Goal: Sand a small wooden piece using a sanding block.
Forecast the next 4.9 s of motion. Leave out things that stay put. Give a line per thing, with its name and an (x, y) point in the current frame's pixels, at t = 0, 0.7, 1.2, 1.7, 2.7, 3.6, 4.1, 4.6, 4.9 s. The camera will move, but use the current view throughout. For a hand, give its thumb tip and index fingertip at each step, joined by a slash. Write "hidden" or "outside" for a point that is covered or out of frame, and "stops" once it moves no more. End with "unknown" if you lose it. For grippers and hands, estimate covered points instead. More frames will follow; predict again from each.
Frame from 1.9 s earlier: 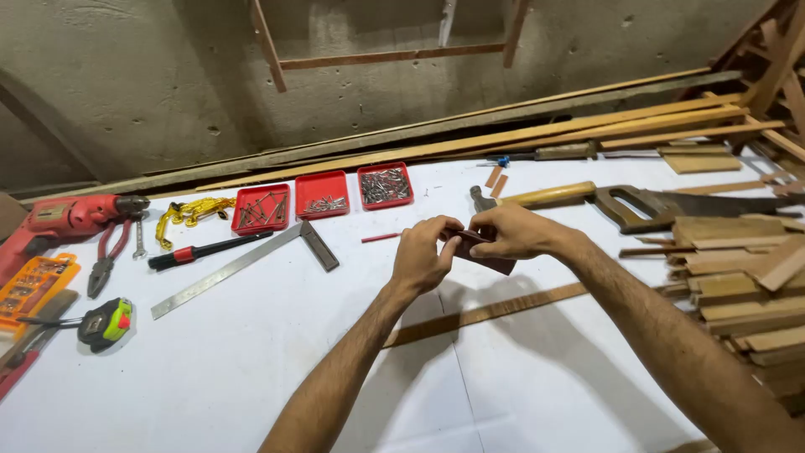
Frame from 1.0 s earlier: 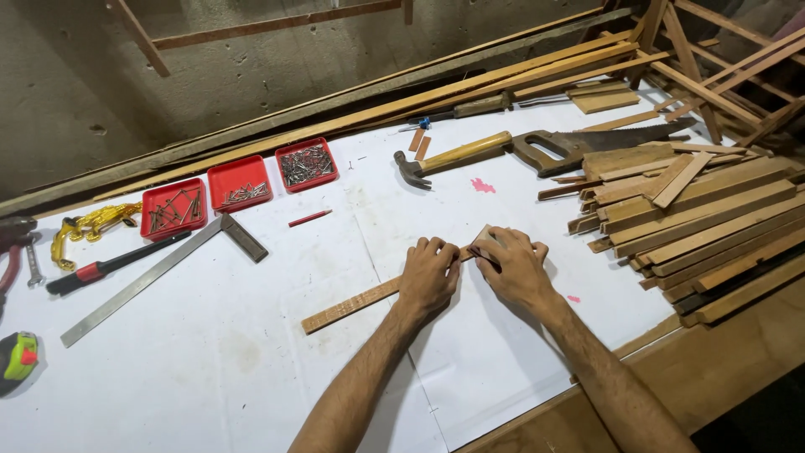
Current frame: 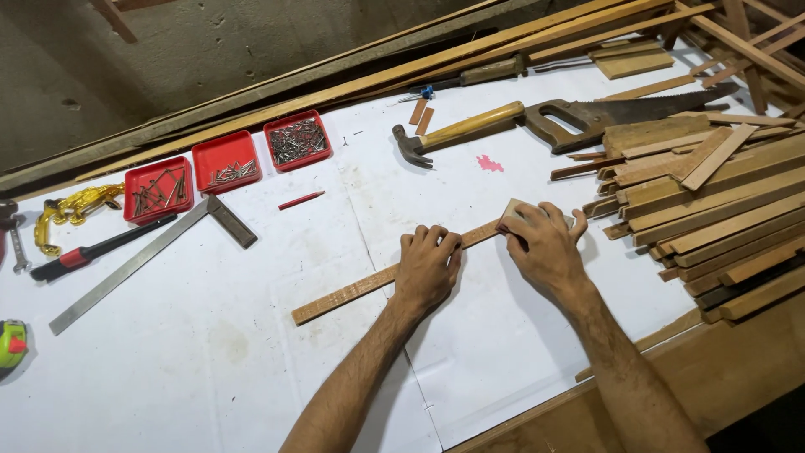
sanding block: (526, 219) (513, 222) (512, 220) (513, 221) (523, 220) (505, 220) (519, 214) (532, 212) (523, 215)
right hand: (511, 238)/(503, 227) (500, 244)/(492, 234) (499, 241)/(491, 230) (495, 240)/(489, 233) (509, 240)/(501, 228) (498, 244)/(486, 231) (515, 237)/(506, 224) (527, 236)/(519, 224) (512, 243)/(505, 231)

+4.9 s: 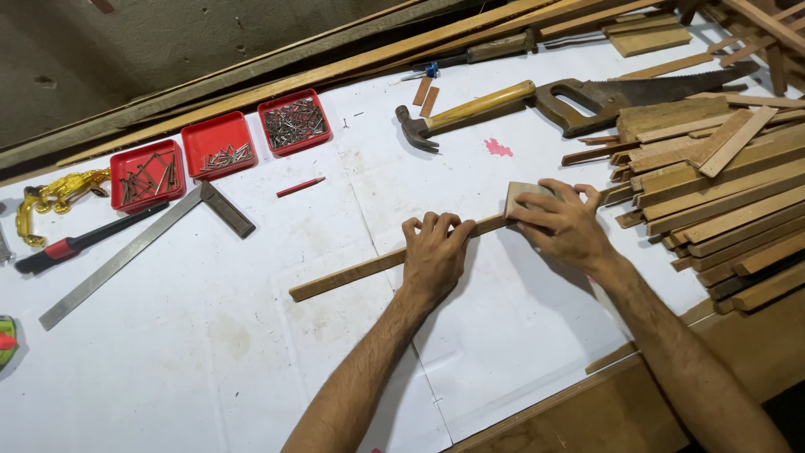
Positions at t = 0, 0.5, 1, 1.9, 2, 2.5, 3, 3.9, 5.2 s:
thin wooden strip: (438, 244) (434, 244) (437, 245) (440, 245) (440, 246) (421, 248) (414, 250) (408, 266) (380, 284)
sanding block: (531, 201) (513, 208) (546, 195) (540, 202) (526, 207) (492, 218) (442, 232) (433, 249) (311, 297)
left hand: (463, 237)/(470, 226) (465, 238)/(465, 228) (466, 238)/(468, 227) (470, 238)/(472, 227) (470, 239)/(471, 227) (401, 257)/(399, 257) (393, 260)/(390, 260) (362, 291)/(353, 281) (283, 323)/(276, 314)
right hand: (519, 231)/(512, 218) (505, 234)/(494, 225) (534, 215)/(526, 207) (527, 223)/(519, 215) (513, 230)/(505, 221) (478, 245)/(471, 232) (430, 259)/(423, 248) (417, 271)/(412, 260) (306, 327)/(294, 316)

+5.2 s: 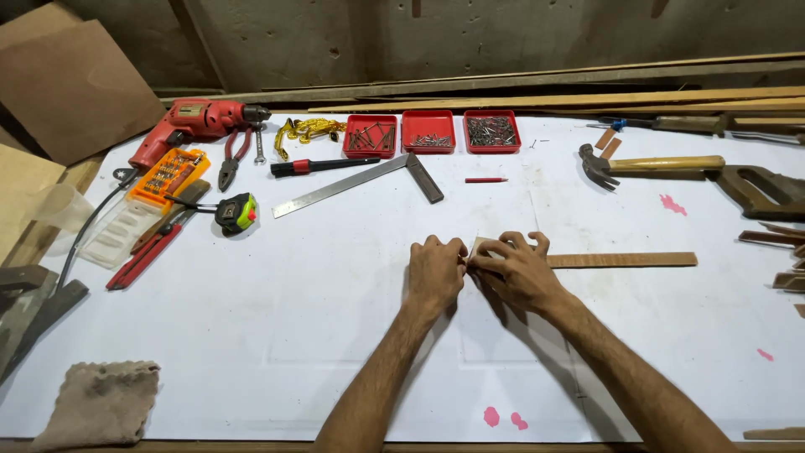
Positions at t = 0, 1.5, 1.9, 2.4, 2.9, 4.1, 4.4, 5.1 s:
thin wooden strip: (563, 260) (564, 256) (584, 251) (590, 251) (585, 250) (612, 251) stops
sanding block: (493, 254) (521, 245) (536, 242) (594, 241) (614, 240) (694, 242) (695, 247) (706, 247)
left hand: (465, 266)/(462, 257) (457, 264)/(463, 266) (506, 257)/(509, 250) (501, 253)/(500, 258) (515, 256)/(514, 257) (616, 249)/(610, 241) (644, 249)/(637, 249) (633, 254)/(640, 246)
right hand: (481, 277)/(472, 265) (512, 269)/(504, 259) (532, 262)/(514, 254) (580, 261)/(571, 249) (596, 260)/(590, 248) (671, 256)/(667, 246) (671, 264)/(665, 251) (681, 260)/(675, 249)

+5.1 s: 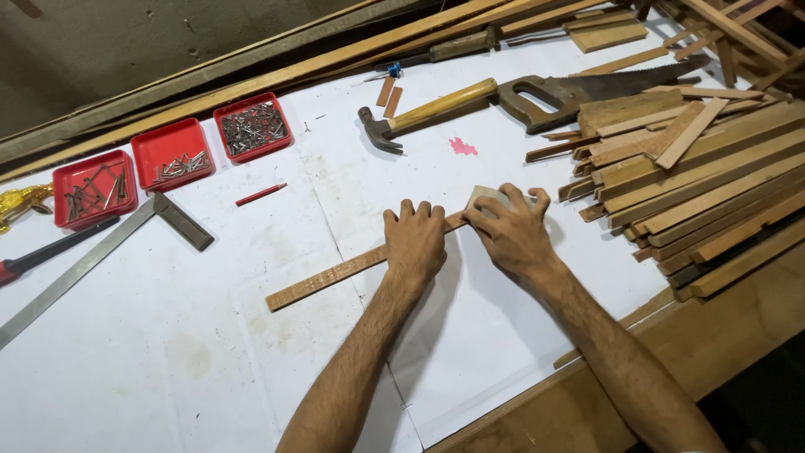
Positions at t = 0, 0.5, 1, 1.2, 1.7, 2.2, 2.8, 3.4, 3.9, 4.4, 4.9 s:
thin wooden strip: (409, 244) (414, 244) (412, 247) (413, 243) (414, 244) (415, 242) (414, 243) (415, 241) (374, 256) (353, 268) (330, 281)
sanding block: (491, 206) (512, 202) (490, 207) (515, 196) (507, 201) (540, 195) (490, 210) (493, 205) (458, 218) (357, 251) (308, 273)
left hand: (430, 238)/(434, 226) (424, 242)/(431, 234) (438, 235)/(438, 225) (435, 234)/(438, 228) (429, 235)/(439, 229) (427, 235)/(439, 226) (436, 229)/(434, 230) (433, 231)/(431, 235) (382, 250)/(393, 236) (287, 305)/(286, 300) (226, 327)/(220, 318)
right hand: (474, 227)/(466, 217) (495, 219)/(487, 211) (473, 225)/(466, 217) (497, 208)/(492, 201) (488, 215)/(484, 207) (520, 203)/(518, 197) (473, 229)/(469, 216) (474, 219)/(472, 211) (444, 241)/(440, 229) (351, 278)/(342, 271) (304, 301)/(296, 294)

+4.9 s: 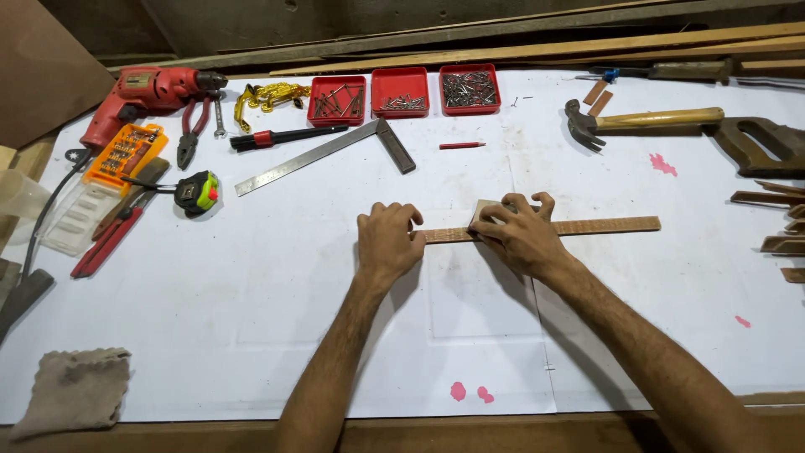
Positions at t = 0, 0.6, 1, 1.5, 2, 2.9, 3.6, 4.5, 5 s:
thin wooden strip: (523, 230) (513, 231) (505, 232) (509, 230) (515, 232) (521, 233) (544, 233) (542, 220) (571, 221)
sanding block: (494, 219) (432, 218) (422, 216) (452, 221) (438, 224) (481, 229) (574, 204) (594, 208) (696, 210)
left hand: (421, 235)/(419, 226) (411, 241)/(398, 241) (408, 245)/(393, 238) (404, 239)/(407, 234) (393, 239)/(411, 237) (426, 250)/(413, 246) (505, 240)/(499, 223) (513, 225)/(515, 221) (524, 227)/(522, 219)
right hand: (482, 241)/(475, 233) (418, 244)/(414, 234) (420, 241)/(404, 234) (448, 246)/(430, 238) (432, 249)/(415, 240) (484, 251)/(459, 243) (560, 225)/(552, 213) (573, 229)/(571, 218) (674, 217)/(672, 208)

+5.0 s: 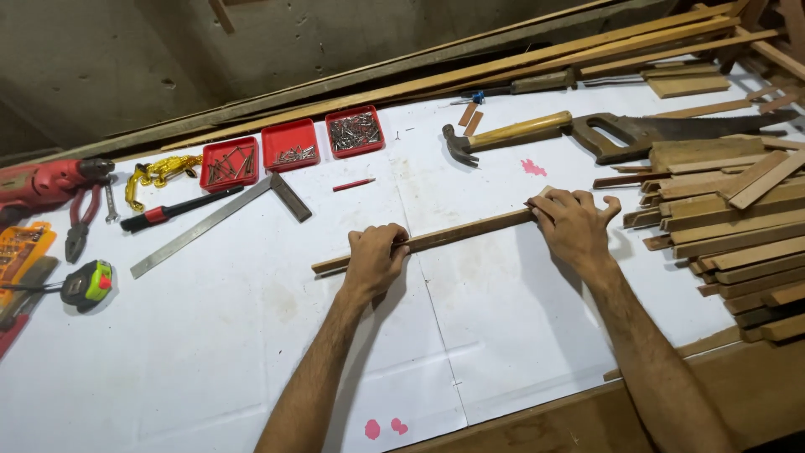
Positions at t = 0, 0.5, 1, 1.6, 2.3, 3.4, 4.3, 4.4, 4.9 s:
thin wooden strip: (447, 235) (417, 225) (387, 234) (315, 244) (292, 274) (322, 260) (257, 288) (238, 295) (117, 340)
sanding block: (551, 203) (475, 211) (402, 215) (326, 266) (303, 212) (356, 231) (286, 237) (286, 237) (259, 272)
left hand: (407, 250)/(404, 243) (418, 219)/(421, 217) (380, 233)/(401, 239) (307, 247)/(317, 241) (290, 287)/(292, 271) (309, 280)/(313, 254) (242, 310)/(248, 283) (216, 323)/(223, 295) (82, 363)/(89, 339)
right hand: (536, 213)/(533, 205) (469, 218)/(467, 208) (397, 216)/(397, 218) (329, 271)/(332, 270) (299, 212)/(304, 211) (356, 253)/(349, 242) (289, 284)/(278, 256) (282, 293)/(277, 273) (157, 338)/(159, 323)

